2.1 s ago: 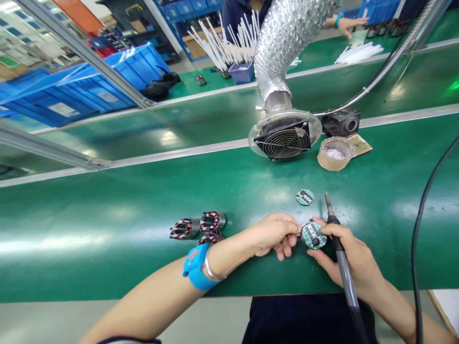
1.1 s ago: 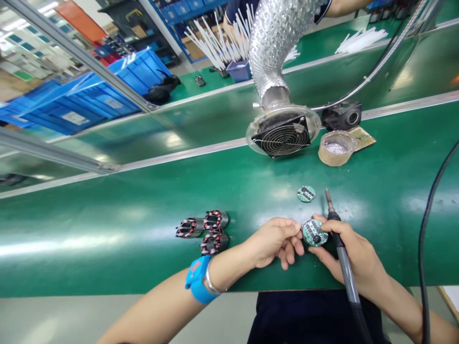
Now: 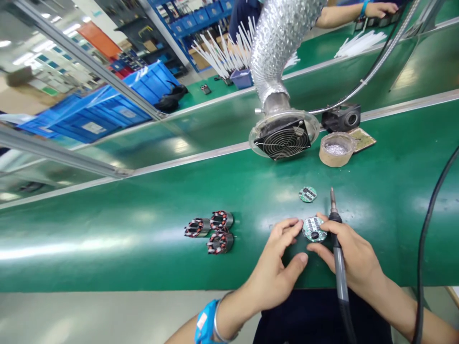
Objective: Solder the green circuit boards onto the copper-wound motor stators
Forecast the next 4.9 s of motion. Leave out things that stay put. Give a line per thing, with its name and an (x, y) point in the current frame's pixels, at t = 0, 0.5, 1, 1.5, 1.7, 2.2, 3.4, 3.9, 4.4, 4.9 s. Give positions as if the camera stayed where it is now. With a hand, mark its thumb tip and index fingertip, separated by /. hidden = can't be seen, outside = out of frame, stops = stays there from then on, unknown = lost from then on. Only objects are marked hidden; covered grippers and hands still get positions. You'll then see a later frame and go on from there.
soldering iron: (339, 254) (348, 247) (341, 215) (337, 208) (334, 199) (345, 200) (341, 213) (341, 208) (338, 213) (357, 216)
stator topped with a green circuit board: (314, 229) (318, 240) stops
copper-wound motor stator: (222, 220) (232, 215) (305, 210) (312, 212) (312, 213) (312, 213) (309, 212) stops
round green circuit board: (308, 194) (308, 194) (308, 194) (308, 194) (305, 193) (308, 198) (314, 208) (312, 207) (309, 207) (314, 209)
left hand: (303, 256)/(304, 222) (240, 217)/(238, 198) (306, 220)/(299, 203) (278, 190)/(273, 197) (287, 196)/(283, 198) (304, 205)/(300, 209) (300, 214)/(305, 205) (309, 215)/(305, 212) (311, 214)/(306, 214) (307, 214)/(306, 215)
right hand: (317, 244)/(321, 229) (322, 254)/(327, 230) (320, 218)/(317, 206) (323, 216)/(313, 200) (323, 198)/(312, 192) (317, 194)/(319, 187) (317, 218)/(312, 196) (320, 213)/(310, 196) (319, 205)/(306, 198) (339, 212)/(317, 197)

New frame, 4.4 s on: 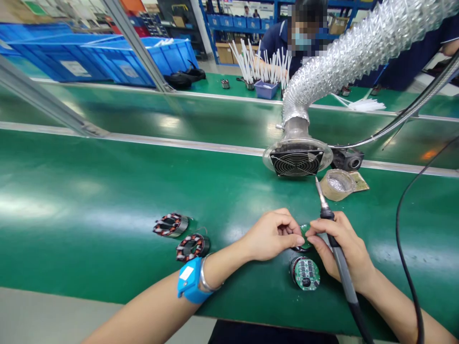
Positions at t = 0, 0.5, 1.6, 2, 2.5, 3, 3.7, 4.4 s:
soldering iron: (337, 250) (359, 259) (362, 295) (366, 291) (338, 255) (348, 259) (374, 278) (371, 292)
left hand: (306, 243)/(300, 241) (300, 241)/(298, 242) (298, 238)/(296, 242) (298, 238)/(296, 242) (283, 235)/(291, 233) (307, 247)/(305, 248) (299, 244)/(301, 248) (297, 242)/(300, 247)
right hand: (317, 236)/(310, 227) (337, 249)/(326, 230) (347, 281)/(329, 271) (351, 277)/(336, 268) (318, 242)/(312, 238) (321, 245)/(321, 241) (352, 266)/(338, 246) (354, 282)/(336, 272)

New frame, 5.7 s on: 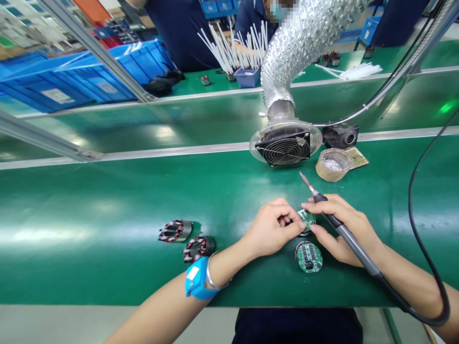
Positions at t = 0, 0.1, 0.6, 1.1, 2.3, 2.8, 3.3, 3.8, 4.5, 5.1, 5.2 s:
soldering iron: (341, 228) (340, 227) (326, 230) (353, 222) (368, 219) (339, 223) (329, 216) (326, 220) (333, 222) (337, 213) (335, 213)
copper-wound motor stator: (303, 226) (303, 226) (301, 226) (298, 219) (298, 218) (299, 219) (298, 222) (299, 217) (307, 219) stops
round green circuit board: (306, 221) (304, 220) (301, 223) (302, 215) (301, 215) (301, 216) (298, 213) (299, 215) (307, 216) stops
left hand: (304, 226)/(301, 229) (304, 226)/(300, 229) (298, 220)/(295, 225) (294, 214)/(294, 216) (292, 214)/(293, 218) (292, 215)/(294, 214) (297, 223)/(296, 216) (294, 225)/(295, 214) (298, 224)/(297, 216) (316, 236)/(313, 217) (313, 234)/(313, 217)
right hand: (315, 224)/(307, 212) (315, 220)/(308, 213) (310, 218)/(298, 216) (328, 216)/(313, 198) (350, 215)/(340, 210) (317, 220)/(313, 212) (303, 210)/(299, 205) (308, 223)/(299, 212) (310, 224)/(305, 211) (312, 226)/(315, 206) (310, 230)/(315, 207)

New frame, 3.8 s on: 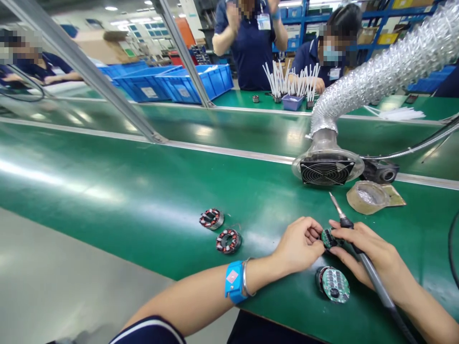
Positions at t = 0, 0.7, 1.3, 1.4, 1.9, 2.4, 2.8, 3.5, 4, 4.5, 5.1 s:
soldering iron: (359, 251) (366, 255) (368, 248) (367, 247) (354, 258) (351, 267) (350, 263) (358, 262) (364, 258) (365, 260) (371, 261)
copper-wound motor stator: (328, 241) (335, 245) (333, 245) (334, 246) (328, 247) (332, 246) (331, 247) (332, 246) (335, 246) (336, 250) (338, 246)
round green circuit board: (328, 239) (336, 241) (335, 242) (335, 243) (329, 244) (332, 244) (331, 243) (333, 244) (337, 244) (337, 247) (340, 244)
left hand: (319, 247)/(323, 236) (324, 248)/(324, 239) (344, 265)/(342, 244) (342, 262)/(342, 245) (331, 254)/(341, 236) (336, 259)/(339, 239) (336, 257)/(333, 234) (325, 236)/(315, 246) (320, 242)/(321, 241) (320, 242)/(320, 249) (324, 235)/(319, 235)
right hand: (337, 249)/(331, 235) (339, 251)/(336, 236) (338, 254)/(344, 235) (336, 258)/(344, 235) (330, 257)/(338, 236) (331, 258)/(334, 231) (332, 257)/(334, 230) (334, 257)/(337, 232) (336, 258)/(341, 230) (336, 262)/(344, 236) (338, 258)/(345, 231)

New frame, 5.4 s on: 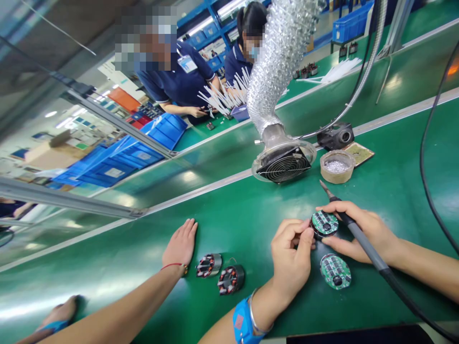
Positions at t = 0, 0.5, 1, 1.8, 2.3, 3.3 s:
soldering iron: (355, 229) (353, 222) (365, 217) (354, 226) (355, 226) (348, 245)
copper-wound motor stator: (324, 226) (323, 219) (302, 222) (316, 224) (319, 223) (316, 221)
round green circuit board: (325, 223) (323, 215) (297, 210) (319, 222) (322, 221) (319, 224)
left hand: (311, 232)/(314, 227) (322, 244)/(313, 215) (296, 226)/(312, 216) (318, 239)/(307, 220) (312, 233)/(311, 221) (307, 225)/(309, 230)
right hand: (327, 235)/(324, 209) (325, 229)/(324, 202) (336, 214)/(335, 194) (325, 233)/(321, 208) (327, 230)/(326, 213) (331, 237)/(320, 232)

